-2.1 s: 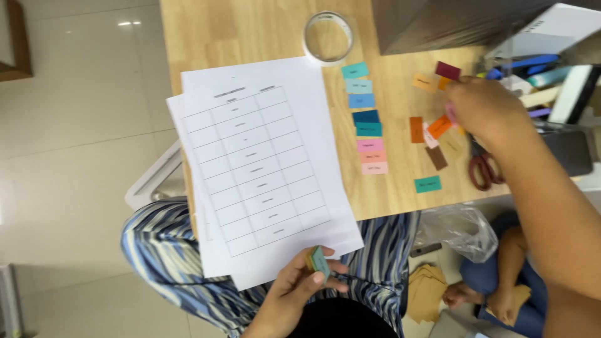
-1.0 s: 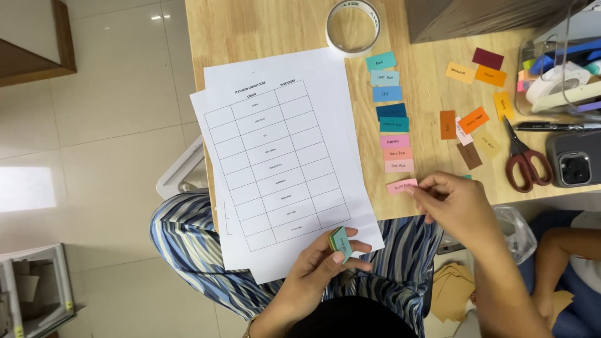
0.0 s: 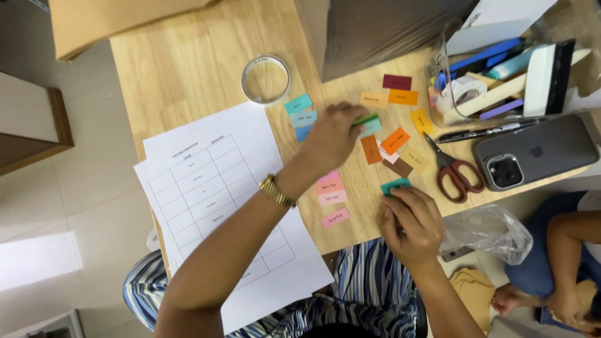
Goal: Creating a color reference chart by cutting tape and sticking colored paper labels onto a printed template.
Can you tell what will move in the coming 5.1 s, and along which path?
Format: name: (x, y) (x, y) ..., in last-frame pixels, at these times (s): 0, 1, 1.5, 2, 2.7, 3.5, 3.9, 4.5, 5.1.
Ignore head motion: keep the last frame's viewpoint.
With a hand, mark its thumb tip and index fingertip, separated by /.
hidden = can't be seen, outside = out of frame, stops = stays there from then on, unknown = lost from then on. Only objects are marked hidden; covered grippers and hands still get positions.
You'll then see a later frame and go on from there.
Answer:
roll of white tape: (266, 80) (257, 63) (325, 285) (319, 319) (322, 302) (313, 324) (315, 332) outside (321, 335)
red-handled scissors: (452, 169) (452, 169) (452, 169) (452, 169) (452, 169) (413, 284) (391, 318) (384, 316) (392, 310)
left hand: (362, 127)/(367, 124) (280, 78)/(232, 22) (341, 329)/(281, 252) outside/(318, 281) outside/(336, 286) outside/(325, 286) outside/(328, 292) outside/(333, 301) outside/(337, 296)
right hand: (388, 205)/(384, 200) (387, 210)/(383, 206) (359, 260)/(362, 250) (345, 288)/(346, 274) (349, 296)/(378, 252) (414, 287)/(400, 270) outside/(397, 327) outside/(395, 330) outside/(402, 315)

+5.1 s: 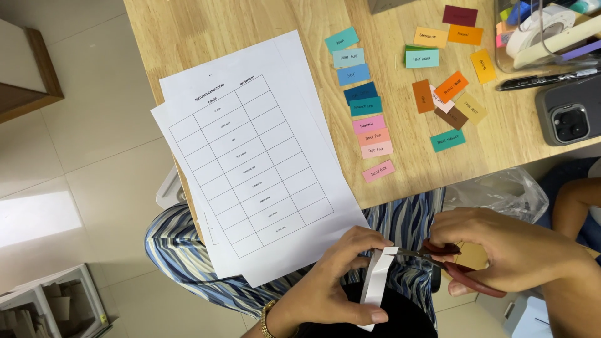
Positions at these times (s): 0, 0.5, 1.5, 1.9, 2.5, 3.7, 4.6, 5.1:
roll of white tape: (377, 285) (379, 283) (331, 259) (304, 264) (295, 268) (341, 283) (346, 285) (338, 283)
red-handled scissors: (441, 263) (441, 229) (415, 127) (356, 18) (367, 9) (412, 258) (413, 253) (422, 212)
small white tape piece: hidden (396, 243) (350, 100) (333, 46) (347, 43) (340, 47) stops
left hand: (385, 317)/(393, 248) (389, 302)/(398, 243) (349, 272)/(347, 224) (311, 286)/(322, 230) (297, 290)/(313, 227) (358, 311)/(355, 248) (363, 311)/(365, 251) (340, 294)/(356, 236)
right hand: (438, 291)/(451, 268) (415, 247)/(413, 232) (395, 127)/(395, 127) (348, 42)/(347, 39) (357, 37)/(370, 33) (418, 298)/(430, 264) (409, 266)/(427, 254) (405, 235)/(404, 216)

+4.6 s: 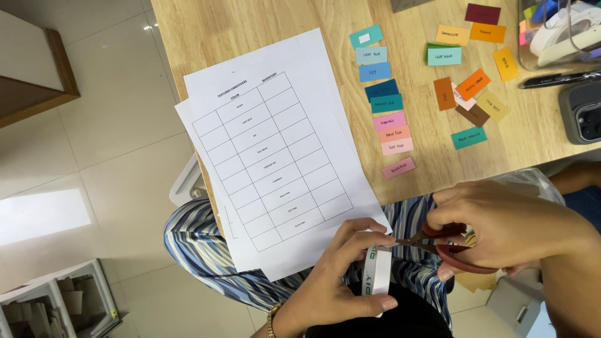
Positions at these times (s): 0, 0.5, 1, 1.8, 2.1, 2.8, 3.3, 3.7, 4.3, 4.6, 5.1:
roll of white tape: (377, 277) (370, 275) (371, 268) (342, 271) (340, 274) (390, 274) (417, 278) (416, 281) (405, 298) (391, 299) (391, 297)
red-handled scissors: (439, 248) (451, 206) (415, 201) (394, 36) (401, 28) (481, 259) (470, 272) (465, 269) (467, 273) (464, 282) (450, 297)
small white tape piece: hidden hidden (383, 209) (383, 59) (372, 59) stops
small white tape piece: hidden hidden hidden hidden hidden hidden hidden hidden (406, 254) (386, 260) hidden
left hand: (395, 303)/(396, 244) (374, 285)/(387, 229) (381, 273)/(383, 206) (351, 280)/(346, 210) (346, 291)/(345, 219) (405, 287)/(401, 247) (436, 294)/(434, 249) (435, 296)/(437, 255) (416, 305)/(411, 253) (402, 299)/(392, 261) (404, 298)/(385, 255)
right hand: (434, 262)/(453, 249) (432, 230)/(431, 211) (388, 207)/(393, 203) (403, 53)/(402, 50) (391, 48)/(399, 40) (465, 280)/(453, 251) (466, 279)/(487, 275) (457, 290)/(491, 273) (466, 311)/(492, 277) (465, 320)/(487, 284) (451, 332)/(470, 301)

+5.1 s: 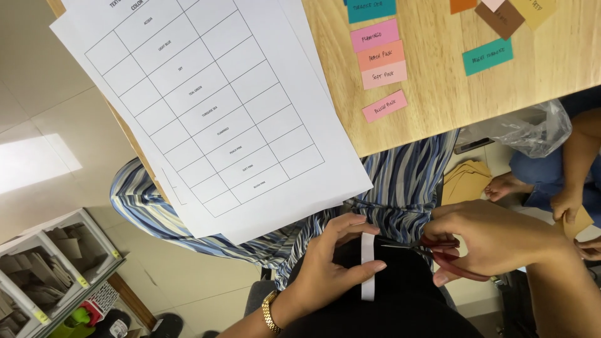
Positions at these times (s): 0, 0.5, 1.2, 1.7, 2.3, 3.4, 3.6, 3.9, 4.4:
roll of white tape: (367, 266) (370, 269) (370, 269) (383, 272) (380, 292) (180, 223) (176, 224) (183, 239) (194, 249)
red-handled scissors: (434, 252) (430, 248) (480, 220) outside (567, 49) stops
small white tape piece: hidden hidden hidden hidden (389, 197) outside outside outside outside
small white tape piece: hidden hidden hidden hidden (356, 203) (147, 141) (140, 144) (143, 159) (150, 169)
left hand: (382, 266)/(363, 218) (389, 274)/(370, 221) (386, 274)/(370, 222) (396, 306)/(383, 217) (368, 327)/(356, 191) (159, 248)/(166, 127) (145, 250)/(164, 130) (150, 270)/(170, 144) (162, 274)/(167, 150)
right hand: (431, 288)/(456, 256) (416, 268)/(452, 241) (470, 240)/(491, 221) (563, 79)/(592, 69) (393, 195)/(386, 190) outside outside outside (359, 53)/outside

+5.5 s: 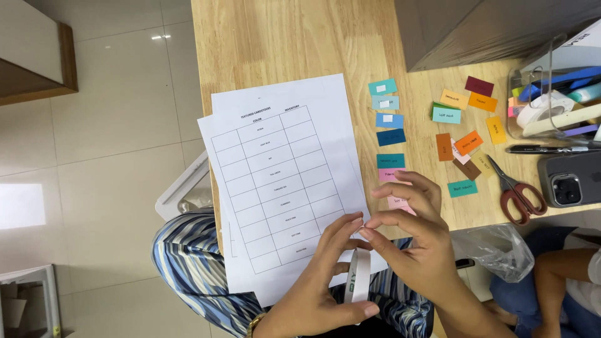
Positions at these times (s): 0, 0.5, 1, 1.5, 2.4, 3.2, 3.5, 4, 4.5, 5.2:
roll of white tape: (358, 282) (326, 268) (317, 263) (360, 273) (406, 276) (408, 293) (411, 295) (404, 284) (405, 285) (387, 332)
red-handled scissors: (515, 191) (515, 191) (515, 191) (515, 191) (481, 270) (441, 292) (439, 292) (445, 286) (449, 288) outside
small white tape piece: (362, 226) (391, 141) (390, 138) stops
left hand: (377, 307)/(366, 221) (343, 277)/(308, 201) (333, 279)/(316, 208) (386, 303)/(374, 248) (426, 305)/(417, 247) (432, 325)/(430, 270) (430, 328)/(433, 274) (421, 314)/(415, 256) (420, 309)/(413, 260) (398, 337)/(391, 293)
right hand: (364, 228)/(365, 227) (393, 139)/(398, 141) (392, 137)/(410, 141) (409, 228)/(405, 221) (463, 292)/(467, 243) (439, 309)/(455, 308) (434, 314)/(453, 304) (444, 315)/(460, 289) (447, 312)/(460, 291) outside

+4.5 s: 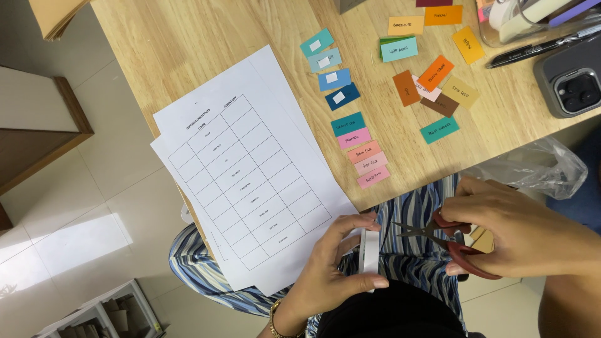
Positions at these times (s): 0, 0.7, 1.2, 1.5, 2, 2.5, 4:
roll of white tape: (368, 257) (378, 299) (382, 302) (383, 305) (387, 303) (374, 299) (262, 251)
red-handled scissors: (444, 239) (457, 290) (443, 291) (449, 291) (484, 239) (510, 109) (510, 109)
small white tape piece: hidden hidden hidden (387, 272) (395, 270) (380, 243) (353, 129)
left hand: (384, 281)/(376, 229) (389, 303)/(379, 258) (397, 308)/(386, 260) (399, 311)/(387, 260) (397, 324)/(391, 258) outside/(372, 240) (250, 280)/(287, 212)
right hand: (446, 264)/(457, 240) (460, 319)/(478, 292) (438, 320)/(464, 295) (438, 316)/(473, 292) (497, 253)/(476, 220) (489, 137)/(495, 130) (357, 125)/(360, 126)

